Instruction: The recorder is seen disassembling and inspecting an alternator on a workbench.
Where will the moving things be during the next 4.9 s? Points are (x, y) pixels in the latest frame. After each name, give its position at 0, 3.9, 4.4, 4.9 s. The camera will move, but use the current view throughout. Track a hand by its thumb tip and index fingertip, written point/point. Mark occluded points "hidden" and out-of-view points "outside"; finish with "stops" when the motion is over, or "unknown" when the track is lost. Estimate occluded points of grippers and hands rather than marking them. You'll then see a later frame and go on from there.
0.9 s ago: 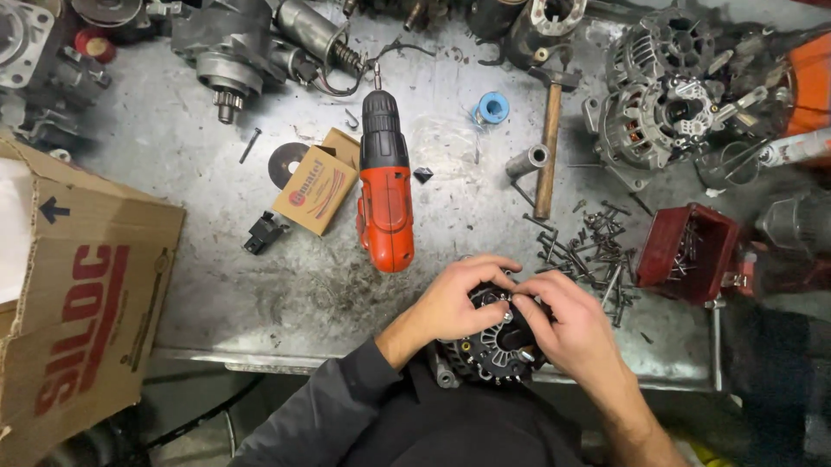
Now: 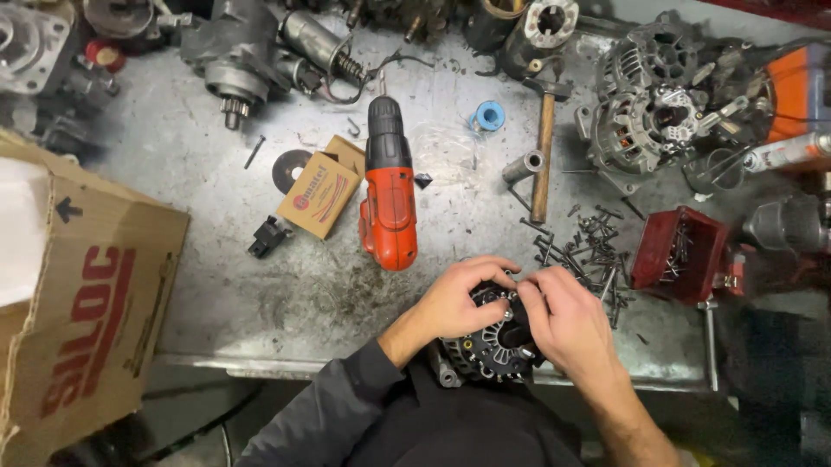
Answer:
orange cordless drill: (388, 191) (376, 172) (673, 463) (563, 447)
alternator with black rear cover: (491, 337) hidden hidden (499, 374)
left hand: (501, 307)/(507, 288) (390, 166)/(391, 162) outside/(673, 451) (452, 368)/(453, 314)

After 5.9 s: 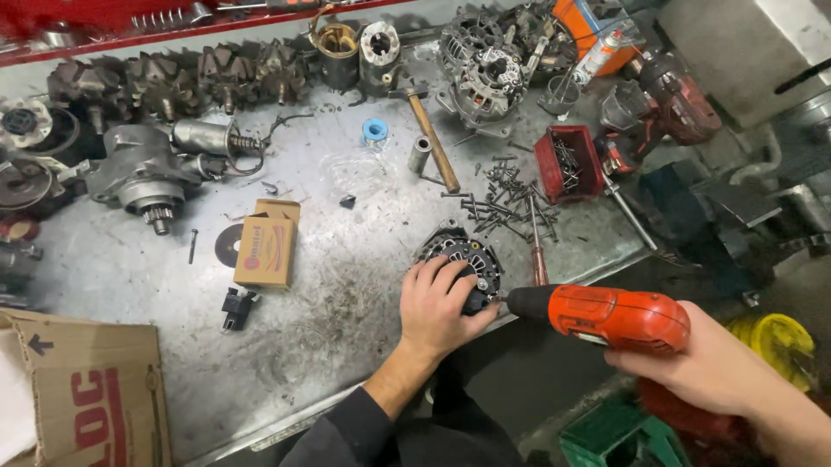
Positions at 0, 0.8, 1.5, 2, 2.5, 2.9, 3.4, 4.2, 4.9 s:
orange cordless drill: (604, 318) (587, 325) (585, 324) (584, 316) (589, 316) (576, 296) (568, 279) (572, 261) (548, 205)
left hand: (493, 304)/(472, 280) (493, 303)/(474, 278) (493, 310)/(474, 280) (493, 303)/(474, 277) (495, 301)/(473, 277) (493, 300)/(475, 276) (496, 305)/(477, 275) (502, 307)/(474, 273) (465, 287)/(452, 243)
right hand: (609, 364)/(600, 330) (606, 362)/(559, 306) (612, 361)/(558, 306) (610, 360)/(570, 323) (613, 364)/(563, 317) (595, 342)/(572, 316) (586, 331)/(554, 300) (574, 314)/(548, 278) (560, 257)/(521, 224)

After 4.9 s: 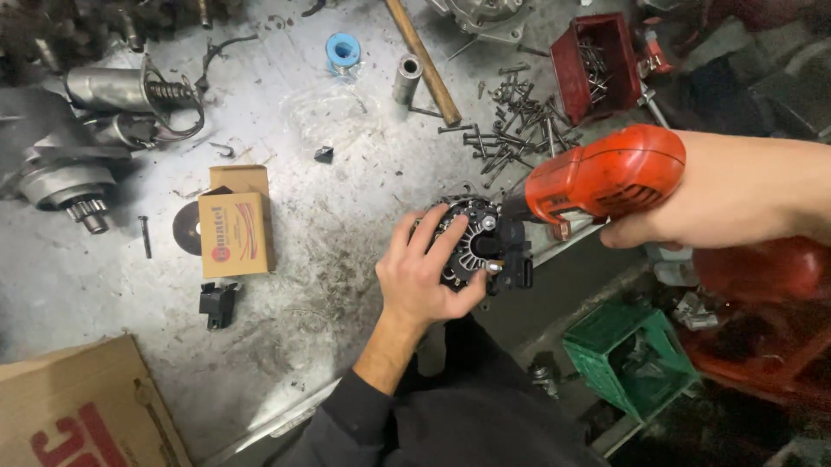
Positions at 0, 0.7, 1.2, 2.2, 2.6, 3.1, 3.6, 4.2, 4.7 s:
orange cordless drill: (597, 179) (584, 345) (426, 458) (280, 197) (285, 169) (287, 157) (285, 164) stops
alternator with black rear cover: (474, 244) (486, 273) (486, 273) (486, 273) (486, 273) (486, 273) (474, 255) (466, 242) (461, 236)
left hand: (480, 270)/(462, 218) (507, 383)/(501, 298) outside (267, 214)/(320, 231) (280, 173)/(325, 189) (249, 195)/(286, 198) (483, 325)/(467, 242) (474, 308)/(459, 228) (478, 311)/(457, 233)
right hand: (608, 247)/(554, 196) (614, 417)/(550, 336) outside (545, 323)/(532, 312) (555, 340)/(539, 330) (542, 333)/(527, 317) (492, 307)/(523, 247) (504, 274)/(497, 291) (507, 273)/(497, 289)

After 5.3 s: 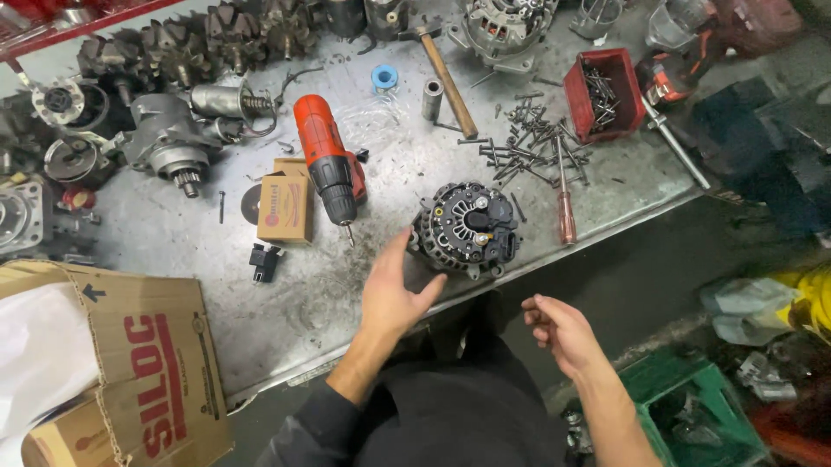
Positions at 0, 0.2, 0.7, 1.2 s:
left hand: (442, 280)/(404, 231) (453, 320)/(431, 272) (441, 336)/(438, 316) (432, 289)/(395, 241)
right hand: (542, 298)/(528, 306) (526, 296)/(512, 301) (538, 248)/(519, 244) (515, 246)/(481, 256)

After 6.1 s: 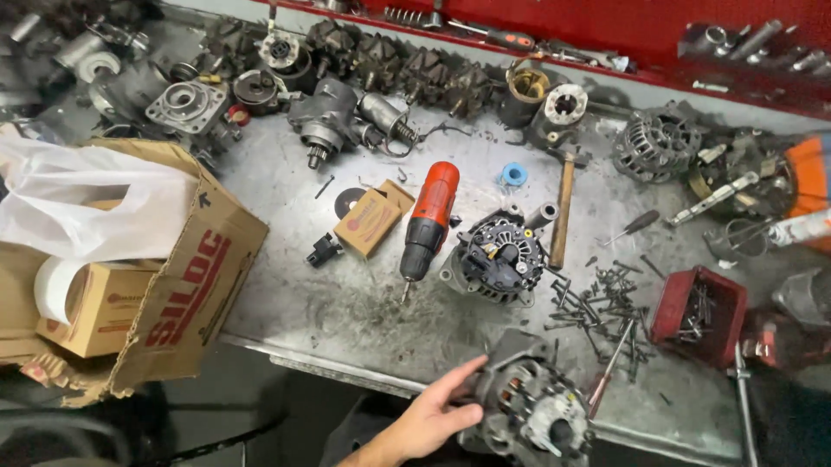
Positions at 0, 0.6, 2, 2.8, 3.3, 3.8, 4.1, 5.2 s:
alternator with silver rectifier plate: (532, 409) (406, 377) (272, 369) stops
white plastic bag: (91, 201) (91, 201) (104, 203) (117, 188) (76, 183) (69, 203) stops
small brown Matel parts box: hidden hidden hidden hidden (152, 175) (79, 230) (215, 361) (259, 426)
left hand: (480, 418)/(486, 366) (371, 367)/(378, 327) (96, 208)/(97, 197) (160, 222)/(173, 159) (147, 168)/(128, 143) (32, 239)/(23, 181) (121, 403)/(137, 311) outside/(195, 380)
right hand: (570, 464)/(538, 435) (455, 379)/(427, 359) unknown

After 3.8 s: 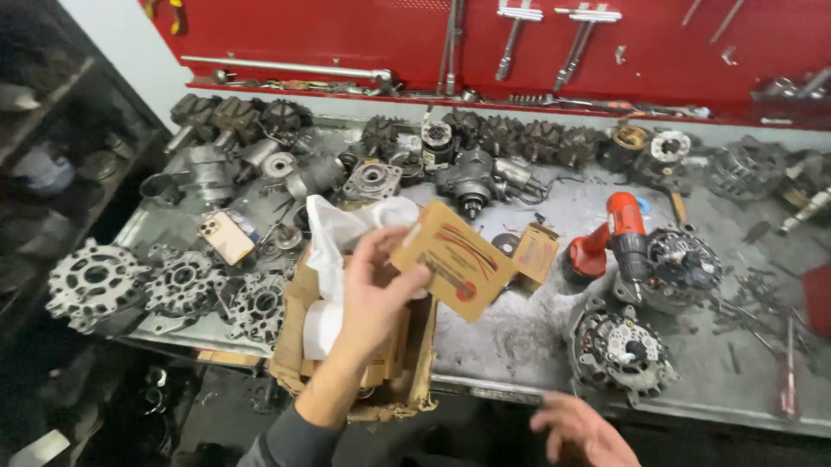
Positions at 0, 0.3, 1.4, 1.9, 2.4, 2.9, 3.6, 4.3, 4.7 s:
small brown Matel parts box: (454, 259) (514, 377) (566, 434) (562, 432) (562, 417) (558, 412) (561, 412) (598, 411) (585, 413)
left hand: (423, 271)/(404, 230) (503, 405)/(482, 327) outside/(534, 384) (497, 461)/(541, 388) (528, 404)/(539, 380) (510, 383)/(545, 385) (496, 371)/(533, 371) (546, 407)/(536, 373) (514, 384)/(511, 378)
right hand: (607, 455)/(552, 392) (559, 393)/(538, 365) (614, 430)/(579, 410) (616, 434)/(588, 410) (618, 417)/(599, 389) (566, 453)/(614, 385) (586, 443)/(626, 384) (656, 421)/(605, 407) (640, 425)/(590, 412)

